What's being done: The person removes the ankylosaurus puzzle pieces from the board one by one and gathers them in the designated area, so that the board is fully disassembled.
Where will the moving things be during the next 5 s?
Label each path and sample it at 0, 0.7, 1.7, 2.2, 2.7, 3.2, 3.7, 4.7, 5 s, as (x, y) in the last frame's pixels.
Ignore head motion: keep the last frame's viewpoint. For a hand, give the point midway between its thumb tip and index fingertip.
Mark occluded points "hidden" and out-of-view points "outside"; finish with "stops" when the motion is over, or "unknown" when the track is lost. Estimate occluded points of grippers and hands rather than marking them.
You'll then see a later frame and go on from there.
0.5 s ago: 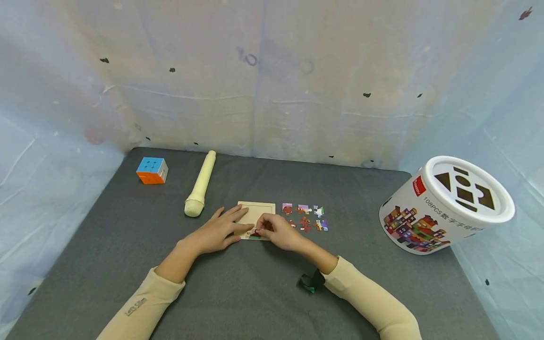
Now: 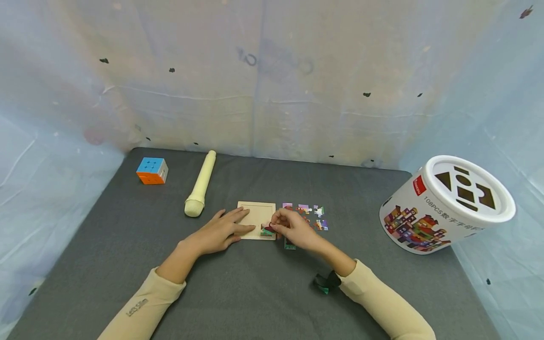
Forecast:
red, white and green edge puzzle piece: (267, 230) (306, 241) (308, 244) stops
right hand: (267, 227) (304, 238) (303, 248) (303, 248) (304, 247) (305, 249) (296, 237) (263, 232) (263, 232)

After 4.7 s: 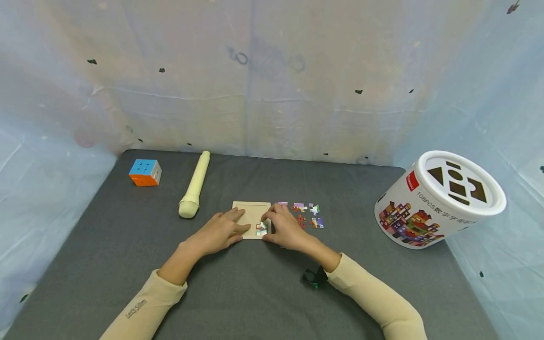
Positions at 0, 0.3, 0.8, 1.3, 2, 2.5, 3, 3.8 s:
teal and red corner puzzle piece: (262, 229) (262, 229) (261, 229) (267, 226) (319, 237) (320, 243) stops
right hand: (258, 231) (259, 231) (258, 228) (264, 224) (314, 232) (316, 239) (315, 243) (315, 245)

